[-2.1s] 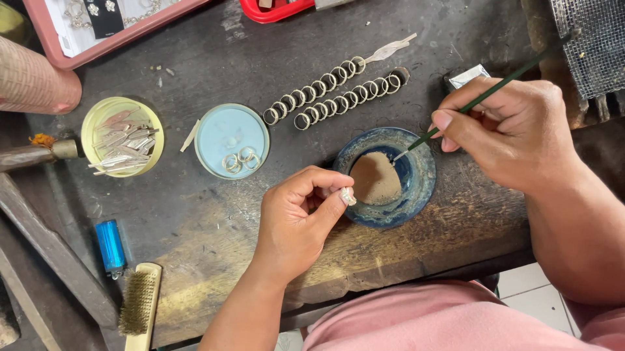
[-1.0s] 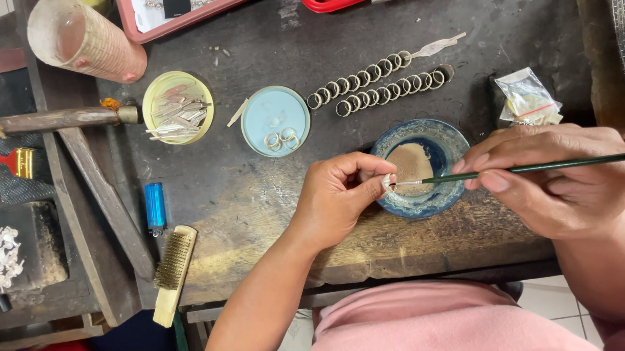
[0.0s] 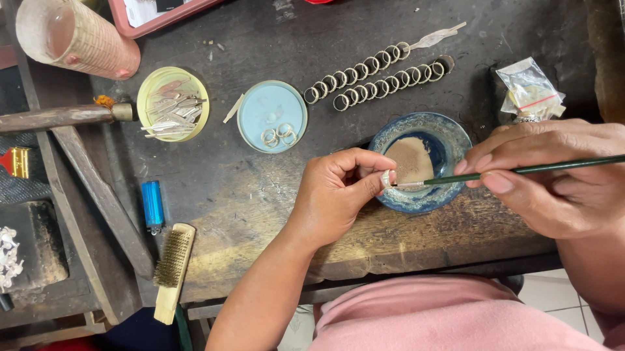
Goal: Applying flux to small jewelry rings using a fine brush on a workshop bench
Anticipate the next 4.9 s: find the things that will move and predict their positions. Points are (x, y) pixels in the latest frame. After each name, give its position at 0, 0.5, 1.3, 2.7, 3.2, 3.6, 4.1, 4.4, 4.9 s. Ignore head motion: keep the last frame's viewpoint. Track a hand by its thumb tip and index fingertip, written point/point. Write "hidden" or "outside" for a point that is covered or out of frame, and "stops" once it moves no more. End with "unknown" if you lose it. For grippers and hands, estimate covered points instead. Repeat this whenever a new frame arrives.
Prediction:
fine green paintbrush: (522, 170) (522, 171) (524, 174) (516, 129) (603, 181) (593, 154) (580, 120) (528, 62) (537, 57)
small patterned silver ring: (388, 179) (388, 179) (389, 178) (397, 170) (397, 164) (395, 160) (396, 165) (391, 154) (395, 154)
left hand: (392, 176)/(394, 170) (393, 176)/(394, 169) (386, 176)/(391, 169) (393, 171)/(395, 169) (389, 169)/(394, 163) (388, 166)/(389, 159) (386, 162)/(392, 160) (385, 159)/(387, 153) (389, 156)/(391, 153)
right hand: (486, 172)/(479, 163) (489, 173)/(482, 163) (495, 176)/(486, 162) (482, 133)/(484, 144) (584, 156)/(560, 168) unknown

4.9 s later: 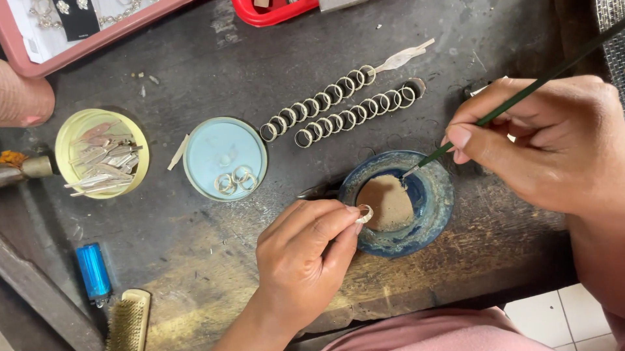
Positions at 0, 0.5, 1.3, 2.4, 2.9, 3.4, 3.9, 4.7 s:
fine green paintbrush: (516, 98) (518, 102) (514, 248) (505, 248) (514, 108) (503, 113) (506, 115) (506, 239)
left hand: (357, 214)/(359, 214) (356, 213)/(357, 213) (360, 226)/(358, 224) (361, 225)/(359, 223) (360, 221)/(362, 222) (365, 220)/(364, 224) (361, 219)/(362, 218) (358, 222)/(362, 220)
right hand: (451, 123)/(452, 135) (457, 122)/(459, 133) (475, 242)/(472, 226) (474, 242)/(471, 231) (453, 128)/(452, 140) (451, 129)/(453, 142) (452, 131)/(458, 145) (458, 238)/(449, 217)

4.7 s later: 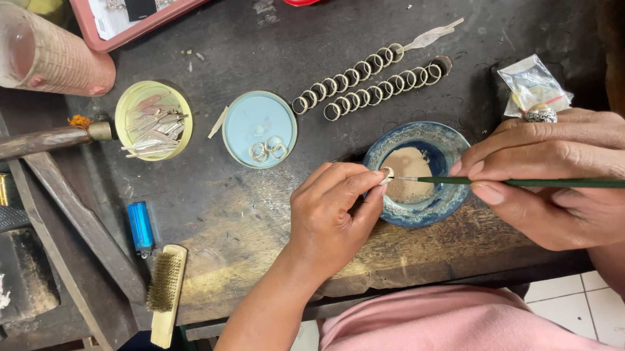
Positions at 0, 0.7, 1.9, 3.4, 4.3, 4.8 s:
fine green paintbrush: (522, 182) (518, 187) hidden (531, 77) (514, 120) (504, 121)

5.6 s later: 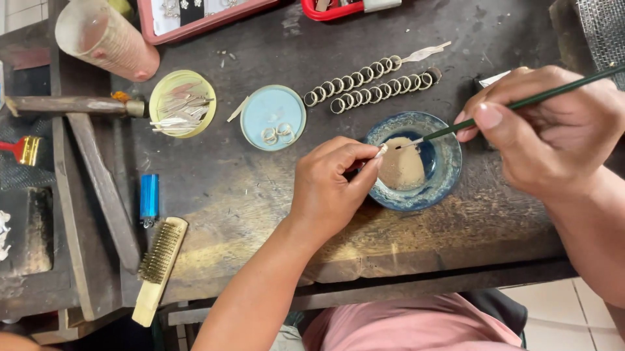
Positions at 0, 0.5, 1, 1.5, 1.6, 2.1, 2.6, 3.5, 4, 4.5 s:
fine green paintbrush: (518, 105) (501, 139) (498, 143) (497, 153) (497, 154) (494, 156) (492, 158) (500, 128) (506, 134) (510, 138)
right hand: (480, 103)/(478, 108) (449, 133)/(453, 132) (452, 134)/(457, 135) (448, 145)/(450, 141) (448, 145)/(447, 139) (446, 147)/(445, 143) (448, 149)/(446, 144) (466, 131)/(466, 123) unknown

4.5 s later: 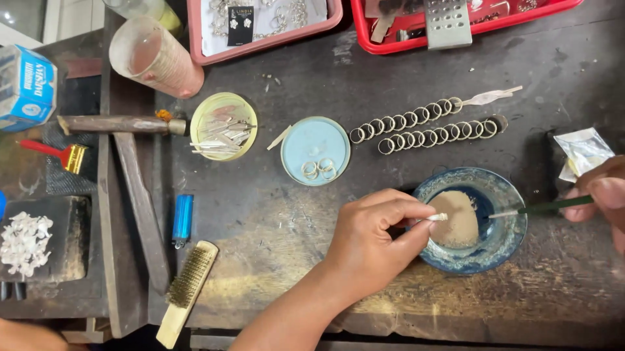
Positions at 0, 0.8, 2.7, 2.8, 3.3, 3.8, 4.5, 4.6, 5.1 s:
fine green paintbrush: (576, 202) (561, 208) (567, 201) (581, 217) (568, 236) (564, 238) (581, 149) (576, 150) (584, 181)
small patterned silver ring: (438, 217) (434, 222) (431, 214) (432, 213) (431, 212) (431, 213) (426, 221) (425, 221) (422, 216)
right hand: (595, 180)/(575, 202) (562, 190)/(553, 223) (578, 189)/(553, 194) (565, 212)/(556, 201) (528, 227)/(528, 212) (523, 227)/(523, 215) (538, 146)/(543, 154) (535, 147)/(539, 156) (561, 174)/(548, 186)

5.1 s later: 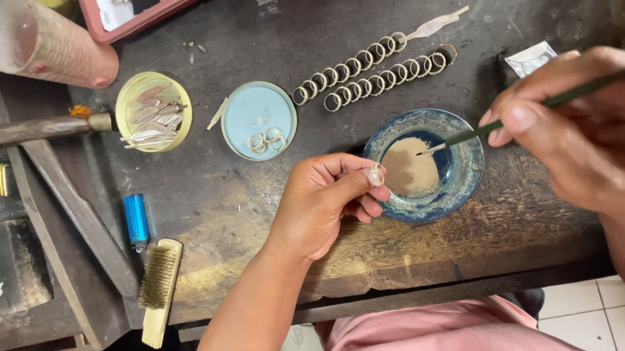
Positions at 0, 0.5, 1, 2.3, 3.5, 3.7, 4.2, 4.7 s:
fine green paintbrush: (532, 109) (510, 176) (504, 178) (528, 94) (536, 75) (528, 140) (510, 169) (509, 169)
small patterned silver ring: (375, 175) (374, 174) (376, 175) (375, 167) (384, 167) stops
left hand: (379, 172)/(383, 176) (379, 172)/(383, 180) (378, 172)/(382, 180) (373, 169)/(371, 164) (382, 169)/(381, 169) stops
right hand: (506, 106)/(497, 120) (480, 179)/(473, 162) (480, 183)/(472, 159) (519, 77)/(508, 99) (510, 72)/(508, 82) (512, 135)/(495, 146) (468, 172)/(464, 156) (461, 170)/(458, 156)

